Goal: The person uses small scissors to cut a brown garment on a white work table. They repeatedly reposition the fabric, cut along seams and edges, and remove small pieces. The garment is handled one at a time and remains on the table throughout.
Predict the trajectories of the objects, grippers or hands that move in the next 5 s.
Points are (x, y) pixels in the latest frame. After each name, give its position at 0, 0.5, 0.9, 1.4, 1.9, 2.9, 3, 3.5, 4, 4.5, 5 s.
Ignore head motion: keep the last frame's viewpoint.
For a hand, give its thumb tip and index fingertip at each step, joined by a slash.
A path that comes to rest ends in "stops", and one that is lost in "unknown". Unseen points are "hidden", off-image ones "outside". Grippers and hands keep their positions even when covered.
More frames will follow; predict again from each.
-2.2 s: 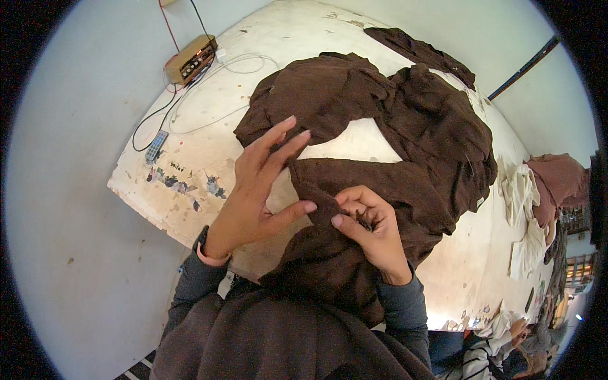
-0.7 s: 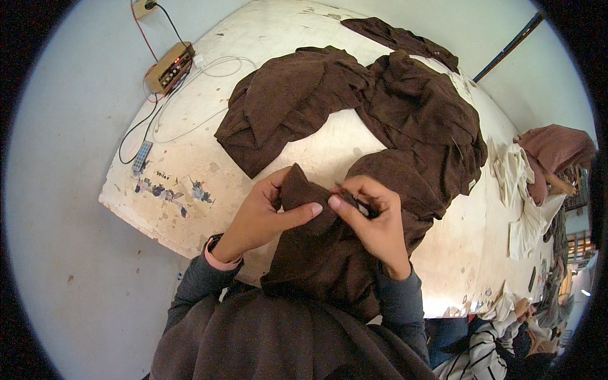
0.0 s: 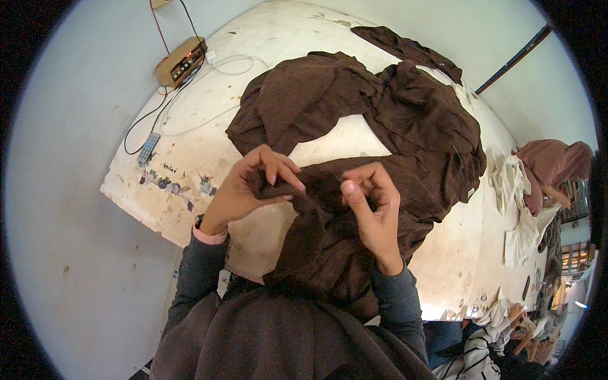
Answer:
brown shirt: (342, 223) (319, 225) (315, 216) (315, 216) (309, 216) (306, 214) (306, 214) (303, 217) (299, 222) (315, 209) (316, 213)
small black thread snips: (371, 198) (321, 199) (320, 185) (285, 165) (286, 171) (285, 176) (285, 176) (248, 175) (297, 193) (297, 232) (297, 231)
left hand: (290, 198)/(267, 176) (224, 143)/(214, 126) (214, 178)/(212, 168) (223, 181)/(218, 180) (239, 177)/(232, 178) (232, 175)/(229, 174) (230, 174)/(227, 175) (225, 172)/(225, 172) (222, 210)/(213, 209) (249, 227)/(243, 226) (240, 217)/(236, 216)
right hand: (335, 188)/(345, 175) (303, 202)/(309, 200) (292, 186)/(302, 184) (269, 170)/(277, 178) (269, 175)/(276, 180) (267, 179)/(274, 181) (267, 179)/(274, 181) (240, 178)/(252, 170) (280, 199)/(293, 189) (284, 242)/(294, 225) (287, 240)/(296, 225)

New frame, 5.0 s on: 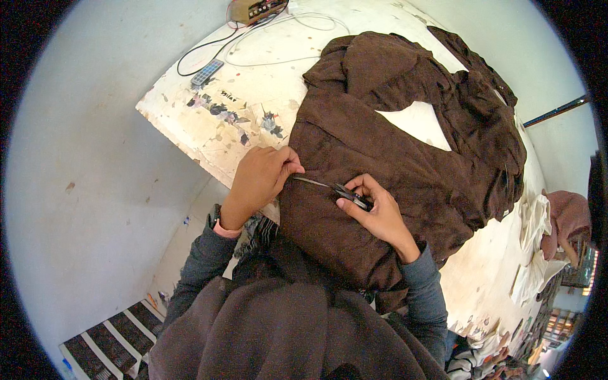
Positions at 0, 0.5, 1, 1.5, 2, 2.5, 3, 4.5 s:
brown shirt: (385, 180) (392, 183) (385, 183) (383, 187) (394, 188) (392, 189) (395, 189) (364, 200)
small black thread snips: (352, 197) (335, 185) (318, 179) (328, 172) (309, 184) (307, 188) (324, 188) hidden
left hand: (298, 165)/(292, 163) (296, 160)/(291, 159) (300, 164)/(293, 164) (284, 183)/(272, 158) (292, 196)/(292, 175) (304, 210)/(307, 176) (300, 211)/(301, 168) (294, 187)/(291, 175)
right hand: (340, 203)/(352, 191) (324, 185)/(339, 175) (309, 181)/(325, 171) (316, 174)/(323, 164) (321, 193)/(319, 180) (323, 199)/(317, 183) (325, 198)/(334, 182) (382, 194)/(388, 185)

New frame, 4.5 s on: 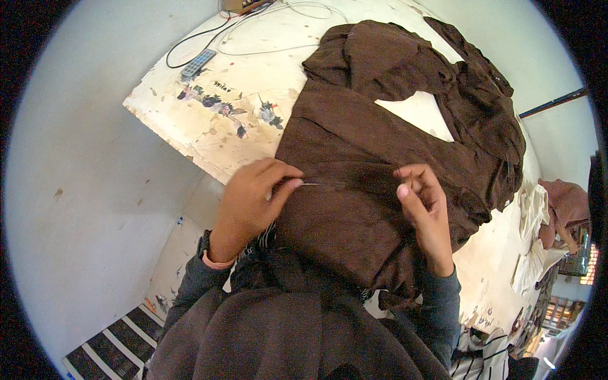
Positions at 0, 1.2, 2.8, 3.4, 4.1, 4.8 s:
brown shirt: (375, 195) (391, 200) (422, 129) (408, 136) (402, 130) (402, 130)
small black thread snips: hidden (372, 254) (532, 130) hidden hidden hidden
left hand: (298, 182)/(294, 170) (328, 196)/(328, 167) (370, 5)/outside (335, 124)/(329, 108) (332, 104)/(314, 83) (323, 104)/(309, 84)
right hand: (393, 187)/(398, 177) (363, 257)/(369, 235) (530, 119)/(539, 108) (502, 260)/(503, 259) (385, 162)/(387, 155) (391, 167)/(394, 156)

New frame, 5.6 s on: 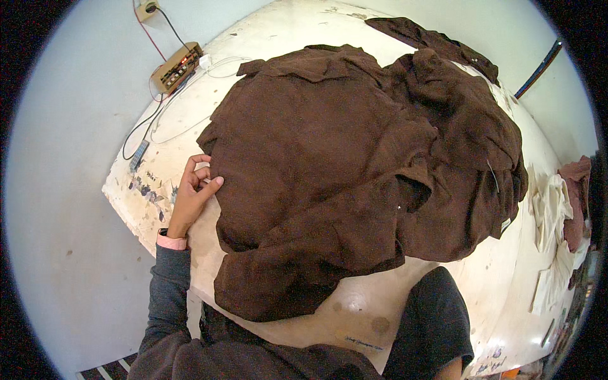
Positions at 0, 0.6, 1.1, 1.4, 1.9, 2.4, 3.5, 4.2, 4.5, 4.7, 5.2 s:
brown shirt: (313, 180) (313, 180) (315, 176) (296, 169) (333, 247) (313, 264) stops
small black thread snips: hidden hidden hidden hidden (530, 239) (299, 327) (274, 322) (280, 336) (271, 322) (269, 322) (277, 330)
left hand: (222, 178)/(211, 158) (226, 181)/(219, 161) (238, 187)/(245, 175) (172, 154)/(185, 135) (220, 172)/(234, 160) (232, 305)/(238, 290) (238, 326)/(248, 268) (230, 297)/(242, 253) (230, 294)/(243, 251) (233, 297)/(244, 252) (240, 307)/(241, 252)
right hand: (366, 226)/(368, 207) (410, 246)/(417, 217) (504, 263)/(518, 199) (444, 204)/(426, 177) (529, 245)/(536, 228) (288, 326)/(299, 310) (260, 321)/(261, 307) (254, 325)/(269, 313) (256, 318)/(269, 313) (259, 318)/(267, 313) (266, 324)/(276, 320)

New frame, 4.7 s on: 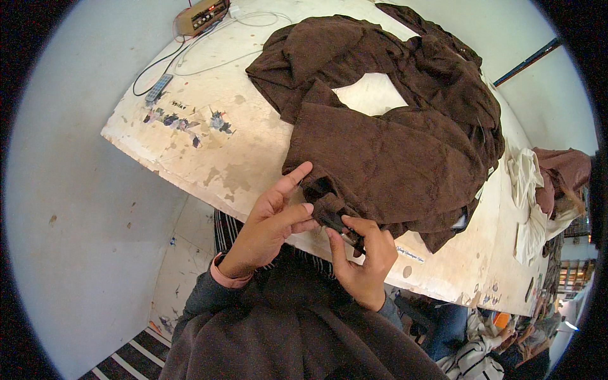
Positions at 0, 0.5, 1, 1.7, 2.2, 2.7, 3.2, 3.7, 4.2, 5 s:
brown shirt: (385, 166) (384, 167) (383, 170) (383, 173) (356, 176) (352, 175) (355, 171) (382, 182) (379, 146) (369, 169)
small black thread snips: (346, 231) (354, 238) (346, 239) (345, 243) (445, 228) (476, 172) (441, 177) (423, 176) (399, 194) (404, 191)
left hand: (308, 209)/(308, 167) (315, 219)/(307, 166) (308, 225)/(299, 168) (300, 235)/(299, 170) (197, 197)/(208, 131) (181, 158)/(189, 100) (309, 169)/(317, 149) (381, 173)/(375, 171) (382, 171)/(378, 173) (351, 189)/(356, 182)
right hand: (330, 231)/(346, 219) (340, 235)/(355, 226) (333, 242)/(346, 230) (336, 243)/(347, 233) (425, 219)/(445, 204) (467, 170)/(469, 155) (423, 162)/(424, 159) (407, 169)/(412, 164) (388, 191)/(400, 191) (390, 191)/(406, 184)

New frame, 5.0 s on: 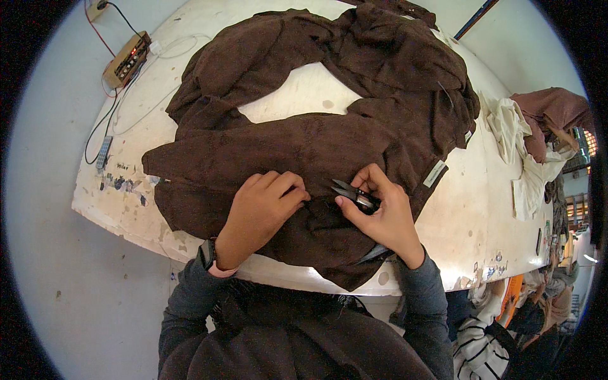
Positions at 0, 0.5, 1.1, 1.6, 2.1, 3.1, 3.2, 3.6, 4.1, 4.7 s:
brown shirt: (313, 180) (308, 180) (304, 177) (303, 174) (301, 171) (316, 189) (316, 189) (313, 183) (294, 196) (303, 193)
small black thread snips: (357, 196) (352, 200) (345, 206) (336, 201) (334, 201) (358, 240) (361, 239) (325, 209) (356, 217) (314, 250)
left hand: (299, 207)/(301, 199) (300, 205)/(302, 198) (301, 208)/(303, 198) (304, 202)/(304, 192) (303, 195)/(303, 185) (304, 188)/(297, 186) (300, 187)/(296, 185) (295, 198)/(296, 193) (131, 260)/(126, 249) (288, 219)/(290, 203)
right hand: (339, 201)/(359, 186) (339, 204)/(353, 192) (331, 206)/(345, 199) (325, 204)/(341, 197) (326, 204)/(340, 194) (341, 240)/(353, 227) (341, 237)/(354, 225) (322, 219)/(333, 213) (337, 218)/(352, 206) (322, 253)/(316, 244)

